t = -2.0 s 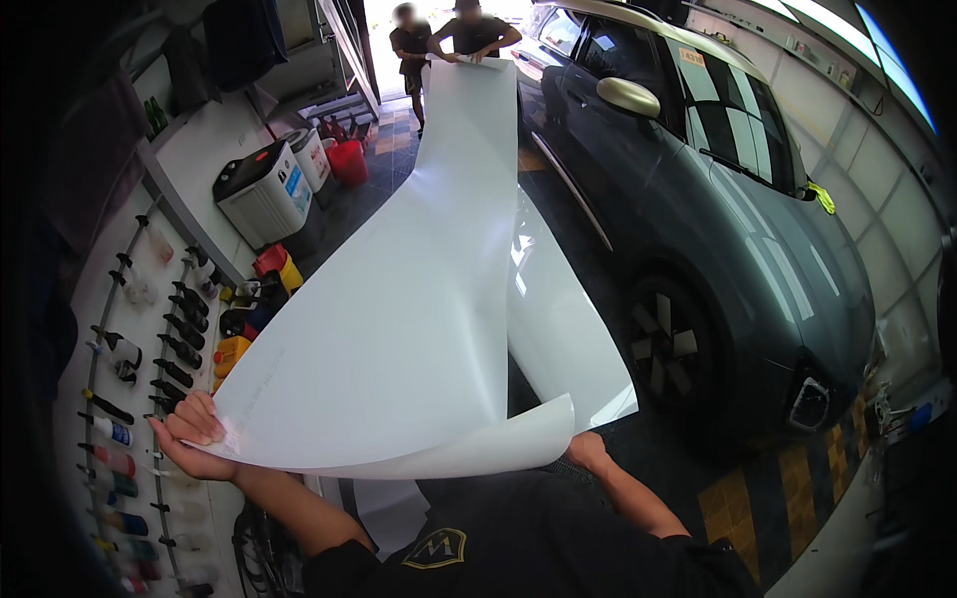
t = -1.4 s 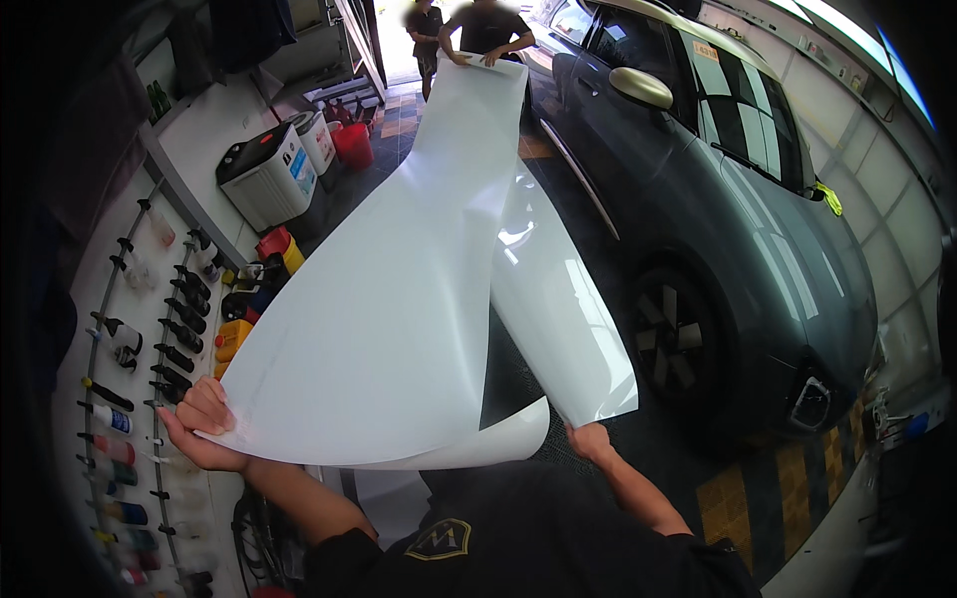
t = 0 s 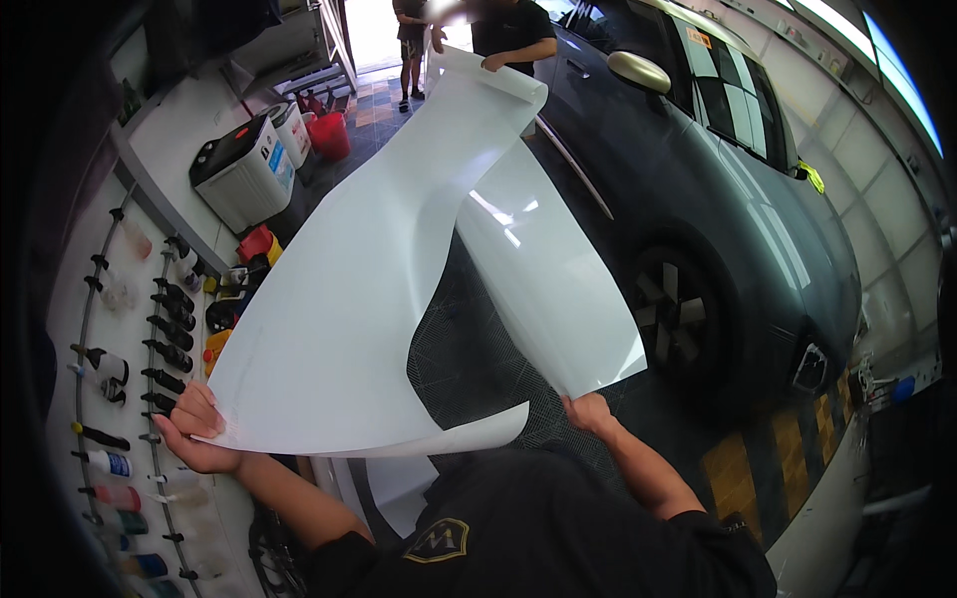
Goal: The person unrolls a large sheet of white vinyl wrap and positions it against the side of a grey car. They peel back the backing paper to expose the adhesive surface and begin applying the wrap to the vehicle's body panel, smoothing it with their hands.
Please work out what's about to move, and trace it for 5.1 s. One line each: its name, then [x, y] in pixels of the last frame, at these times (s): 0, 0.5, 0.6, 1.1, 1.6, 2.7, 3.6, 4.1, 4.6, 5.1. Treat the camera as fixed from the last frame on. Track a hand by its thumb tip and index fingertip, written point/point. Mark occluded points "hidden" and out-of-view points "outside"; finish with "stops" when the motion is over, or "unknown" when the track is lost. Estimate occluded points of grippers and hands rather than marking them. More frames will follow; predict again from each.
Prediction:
white backing paper sheet: [359, 284] [365, 268] [364, 269] [370, 284] [378, 275] [396, 277] [438, 223] [501, 249] [588, 293] [656, 349]
glossy white vinyl wrap sheet: [526, 247] [529, 241] [527, 243] [528, 248] [519, 249] [540, 264] [559, 307] [461, 123] [475, 139] [489, 178]
left hand: [157, 423]/[199, 444] [170, 419]/[207, 441] [171, 424]/[209, 444] [173, 429]/[211, 452] [182, 433]/[219, 454] [181, 405]/[215, 427] [209, 297]/[237, 320] [214, 273]/[240, 299] [286, 222]/[295, 240] [501, 377]/[498, 382]
right hand: [562, 398]/[570, 399] [563, 400]/[573, 406] [563, 399]/[573, 404] [561, 398]/[570, 403] [554, 395]/[562, 396] [563, 403]/[571, 405] [560, 409]/[569, 411] [557, 409]/[565, 410] [562, 418]/[560, 405] [561, 424]/[558, 410]

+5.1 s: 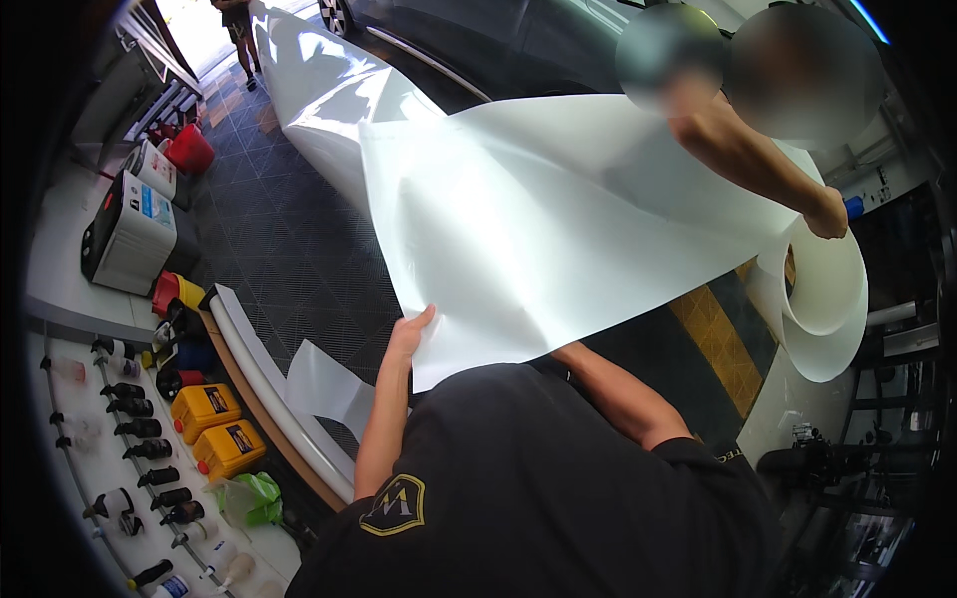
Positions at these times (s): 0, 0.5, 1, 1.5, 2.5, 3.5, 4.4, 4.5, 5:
white backing paper sheet: [583, 217] [761, 388] [761, 388] [761, 388] [761, 388] hidden hidden hidden hidden
glossy white vinyl wrap sheet: [341, 108] [404, 166] [420, 142] [384, 133] [432, 135] [406, 90] [394, 69] [377, 77] [314, 83]
left hand: [429, 302]/[430, 307] [635, 121]/[642, 160] [489, 295]/[461, 307] [471, 268]/[449, 271] [382, 234]/[364, 223] [416, 217]/[401, 211] [452, 219]/[431, 208] [452, 227]/[429, 212] [356, 135]/[350, 169]
right hand: [509, 327]/[502, 313] [492, 300]/[510, 310] [477, 286]/[498, 298] [468, 288]/[483, 289] [572, 290]/[631, 280] [615, 341]/[619, 344] [428, 132]/[443, 134] [418, 147]/[442, 154] [394, 211]/[403, 197]

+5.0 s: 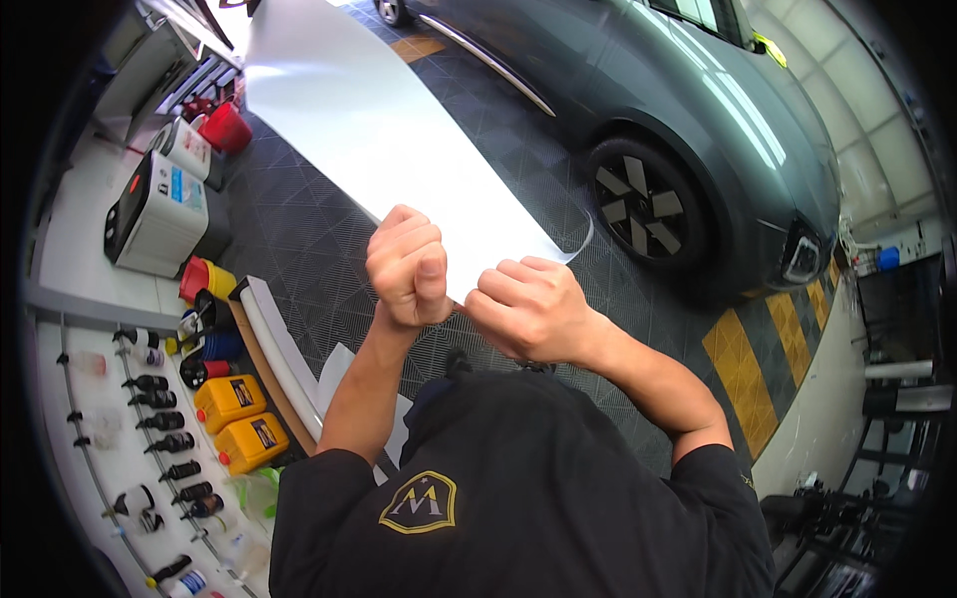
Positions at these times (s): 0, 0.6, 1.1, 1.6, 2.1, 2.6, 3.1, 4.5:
glossy white vinyl wrap sheet: [374, 142] [353, 175] [336, 201] [341, 196] [353, 182] [338, 165] [335, 164] [404, 113]
left hand: [444, 252]/[428, 275] [357, 354]/[392, 330] [342, 406]/[389, 360] [342, 398]/[378, 362] [352, 387]/[410, 343] [374, 412]/[467, 327] [372, 430]/[466, 348] [254, 285]/[313, 293]
right hand: [477, 322]/[490, 311] [490, 349]/[543, 374] [456, 385]/[519, 406] [448, 392]/[515, 405] [452, 382]/[514, 385] [428, 392]/[493, 369] [444, 413]/[496, 361] [573, 246]/[573, 177]

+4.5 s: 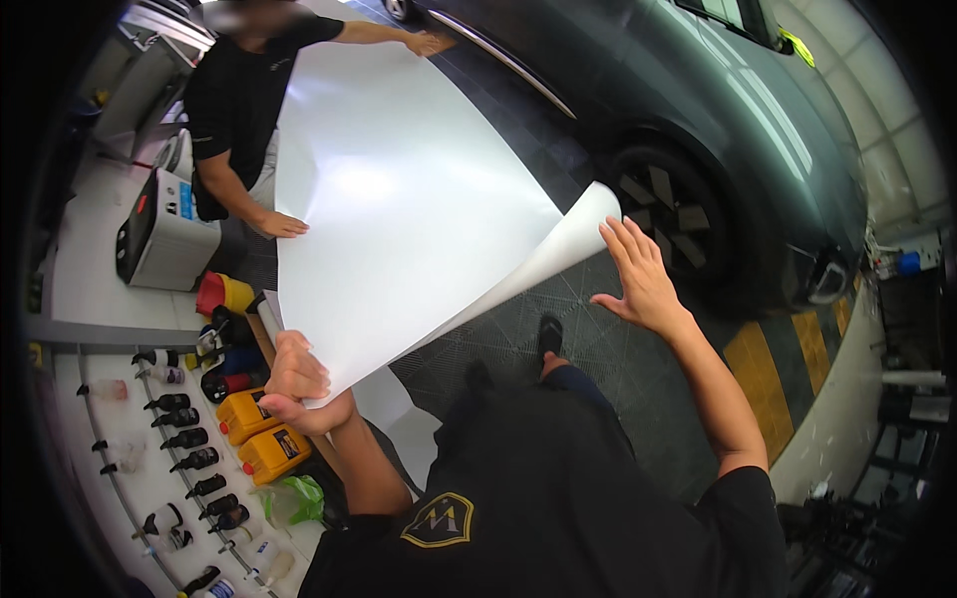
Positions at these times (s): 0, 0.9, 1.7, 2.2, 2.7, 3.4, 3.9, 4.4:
glossy white vinyl wrap sheet: [396, 179] [532, 89] [533, 38] [574, 16] outside [568, 2] [576, 13] [580, 21]
left hand: [259, 407]/[321, 394] [411, 437]/[443, 444] [637, 77]/[632, 78] [645, 93]/[640, 101] [677, 63]/[670, 62] [655, 64]/[636, 65] [671, 60]/[636, 68] [679, 65]/[653, 76]
right hand: [595, 299]/[597, 228] [628, 268]/[620, 252] [573, 265]/[573, 254] [683, 189]/[679, 151] [679, 29]/[685, 26] [692, 26]/[690, 27] stops

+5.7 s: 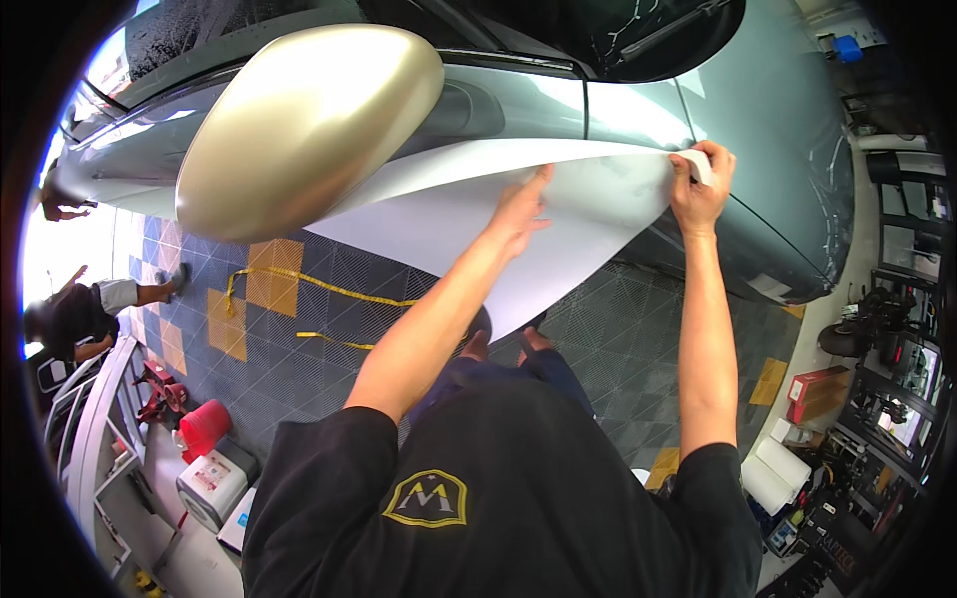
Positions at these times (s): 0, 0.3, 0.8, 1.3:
glossy white vinyl wrap sheet: [449, 217] [430, 217] [398, 225] [421, 220]

